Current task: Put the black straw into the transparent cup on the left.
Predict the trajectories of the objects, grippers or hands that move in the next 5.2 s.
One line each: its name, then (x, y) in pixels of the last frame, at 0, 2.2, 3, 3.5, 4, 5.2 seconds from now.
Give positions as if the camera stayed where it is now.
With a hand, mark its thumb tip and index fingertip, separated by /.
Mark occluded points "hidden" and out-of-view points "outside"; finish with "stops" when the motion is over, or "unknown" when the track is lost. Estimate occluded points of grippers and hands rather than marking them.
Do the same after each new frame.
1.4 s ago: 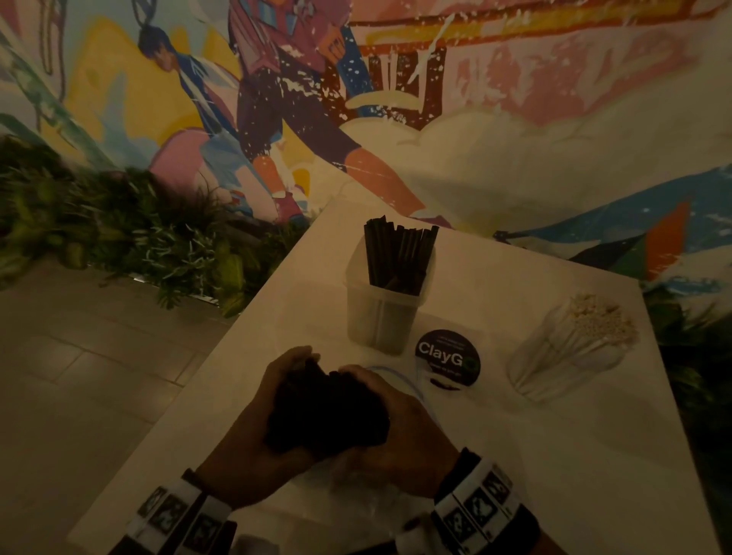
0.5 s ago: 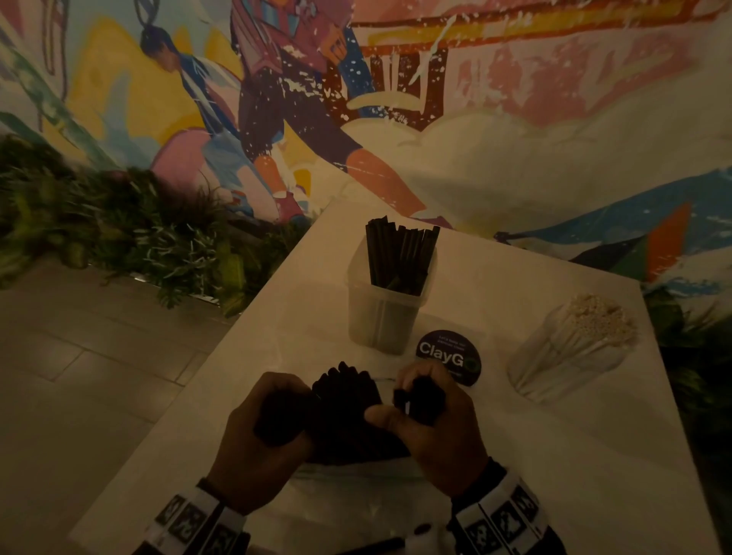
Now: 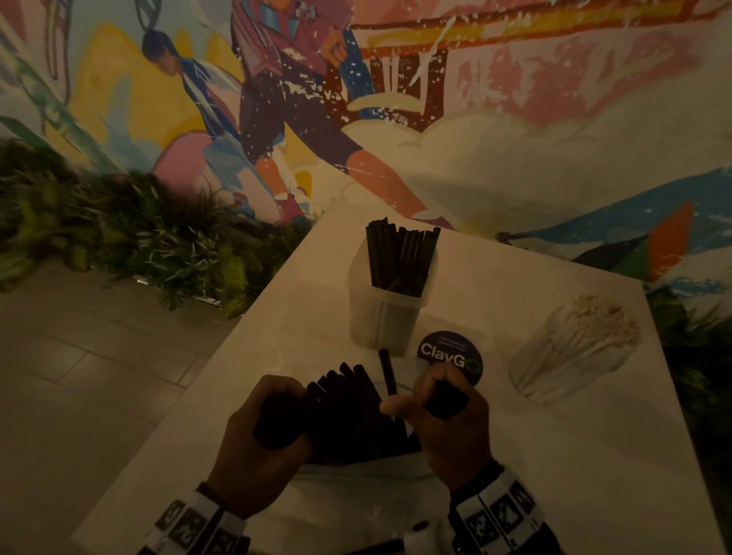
large bundle of black straws: (328, 419) (326, 417) (326, 414) (323, 415) (322, 415) (314, 421)
handful of black straws: (443, 398) (557, 162) hidden hidden hidden hidden
right hand: (385, 404)/(422, 403) (554, 129)/(562, 147) (425, 203)/(457, 166) (364, 264)/(374, 245) (341, 378)/(356, 286) (355, 437)/(377, 395)

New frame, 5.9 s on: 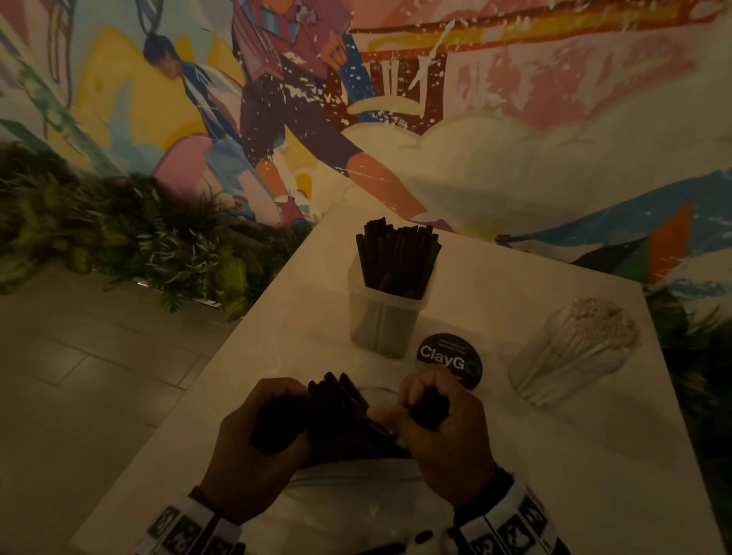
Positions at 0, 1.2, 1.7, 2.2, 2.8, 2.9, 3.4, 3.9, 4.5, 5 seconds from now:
handful of black straws: (427, 410) (444, 406) (524, 347) (472, 192) (441, 239) hidden hidden hidden hidden hidden
left hand: (314, 438)/(309, 399) (318, 439)/(308, 400) (309, 434)/(307, 403) (307, 438)/(304, 399) (303, 436)/(301, 400) (304, 436)/(301, 400) (300, 439)/(299, 403) (302, 441)/(297, 403) (332, 444)/(315, 371) (328, 445)/(322, 396)
right hand: (379, 412)/(413, 408) (393, 401)/(410, 409) (478, 318)/(497, 330) (469, 137)/(451, 164) (419, 215)/(452, 194) (415, 229)/(438, 204) (378, 244)/(393, 225) (370, 259)/(388, 225) (327, 453)/(345, 355) (354, 436)/(353, 382)

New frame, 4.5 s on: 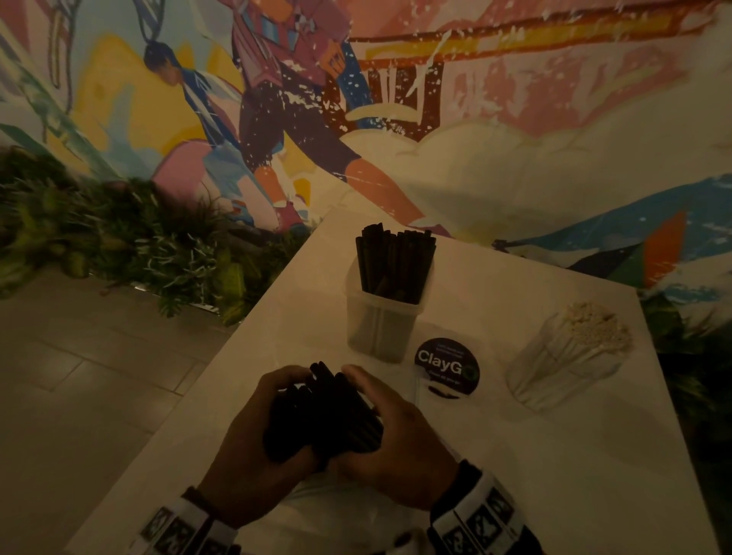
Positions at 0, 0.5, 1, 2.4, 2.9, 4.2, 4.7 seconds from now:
large bundle of black straws: (320, 419) (314, 428) (313, 433) stops
handful of black straws: hidden (374, 421) (395, 423) (486, 410) (578, 265) hidden hidden
left hand: (329, 448)/(313, 375) (325, 450)/(320, 400) (317, 453)/(315, 412) (315, 452)/(315, 412) (316, 455)/(316, 413) (314, 453)/(312, 415) (314, 451)/(312, 417)
right hand: (325, 457)/(343, 359) (351, 441)/(351, 386) (370, 434)/(382, 422) (441, 386)/(454, 396) (608, 198)/(560, 228) (392, 262)/(406, 237) (365, 263)/(378, 231)

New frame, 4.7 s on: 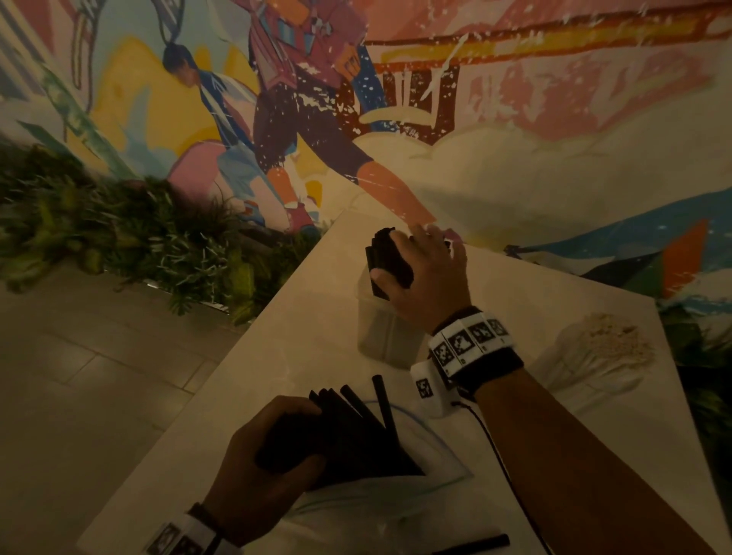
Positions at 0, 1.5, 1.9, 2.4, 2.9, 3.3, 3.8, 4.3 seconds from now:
large bundle of black straws: (328, 441) (323, 455) (327, 453) (326, 447) (322, 446) (317, 446) (321, 447) (327, 445)
handful of black straws: hidden (425, 445) (455, 437) (430, 426) (452, 435) (496, 432) (492, 394) (465, 394)
left hand: (324, 458)/(323, 425) (306, 480)/(318, 428) (314, 474)/(321, 427) (328, 467)/(322, 422) (325, 469)/(319, 423) (329, 466)/(317, 417) (333, 471)/(321, 421) (333, 465)/(323, 417)
right hand: (378, 269)/(392, 236) (390, 443)/(398, 449) (419, 420)/(435, 437) (401, 417)/(402, 427) (409, 436)/(414, 447) (446, 429)/(466, 434) (450, 399)/(463, 405) (424, 383)/(418, 384)

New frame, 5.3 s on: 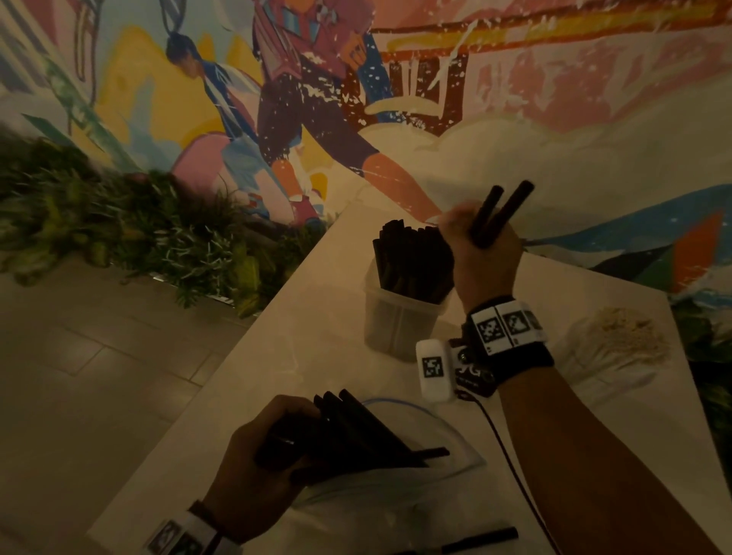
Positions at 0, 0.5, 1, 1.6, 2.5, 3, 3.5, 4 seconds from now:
large bundle of black straws: (331, 439) (330, 443) (341, 442) (343, 437) (352, 450) (356, 445) (358, 444) (350, 444)
handful of black straws: hidden hidden hidden hidden (443, 440) (490, 422) (466, 433) (435, 428)
left hand: (331, 460)/(324, 425) (332, 466)/(324, 429) (337, 463)/(328, 424) (358, 468)/(349, 412) (365, 452)/(364, 424) (359, 447)/(363, 420) (356, 449)/(363, 423) (349, 452)/(358, 425)
right hand: (442, 215)/(450, 214) (456, 212)/(494, 177) (403, 254)/(414, 233) (338, 497)/(371, 354) (409, 437)/(417, 431) (457, 406)/(475, 388) (426, 422)/(439, 423) (403, 427)/(407, 439)

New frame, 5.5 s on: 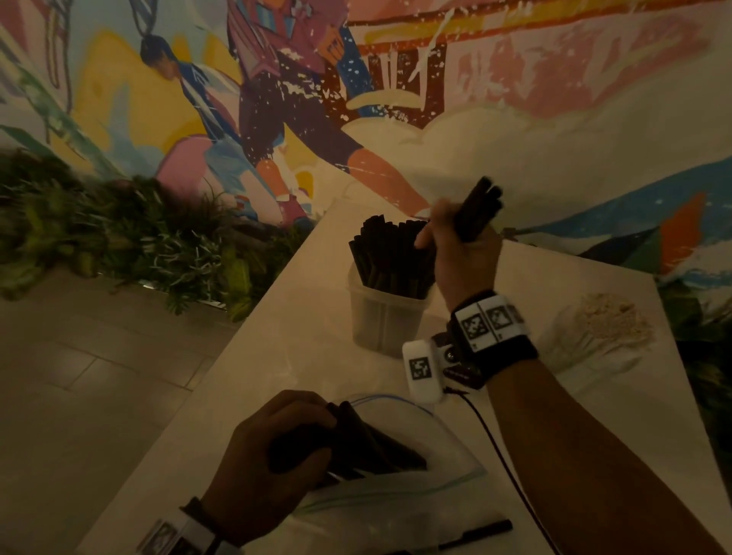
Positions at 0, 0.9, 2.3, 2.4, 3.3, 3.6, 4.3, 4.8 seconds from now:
large bundle of black straws: (336, 446) (339, 447) (332, 443) (329, 446) (316, 457) (317, 456) (331, 456) (336, 456)
handful of black straws: hidden hidden hidden hidden (365, 436) (381, 430) (451, 426) (454, 429)
left hand: (327, 454)/(336, 428) (328, 456)/(337, 430) (332, 458)/(344, 410) (332, 458)/(348, 413) (334, 461)/(349, 440) (332, 455)/(343, 437) stops
right hand: (434, 202)/(428, 231) (376, 235)/(395, 224) (331, 457)/(336, 399) (331, 461)/(338, 406) (337, 465)/(345, 413) (351, 460)/(365, 428) (411, 430)/(427, 430) (419, 428)/(426, 440)

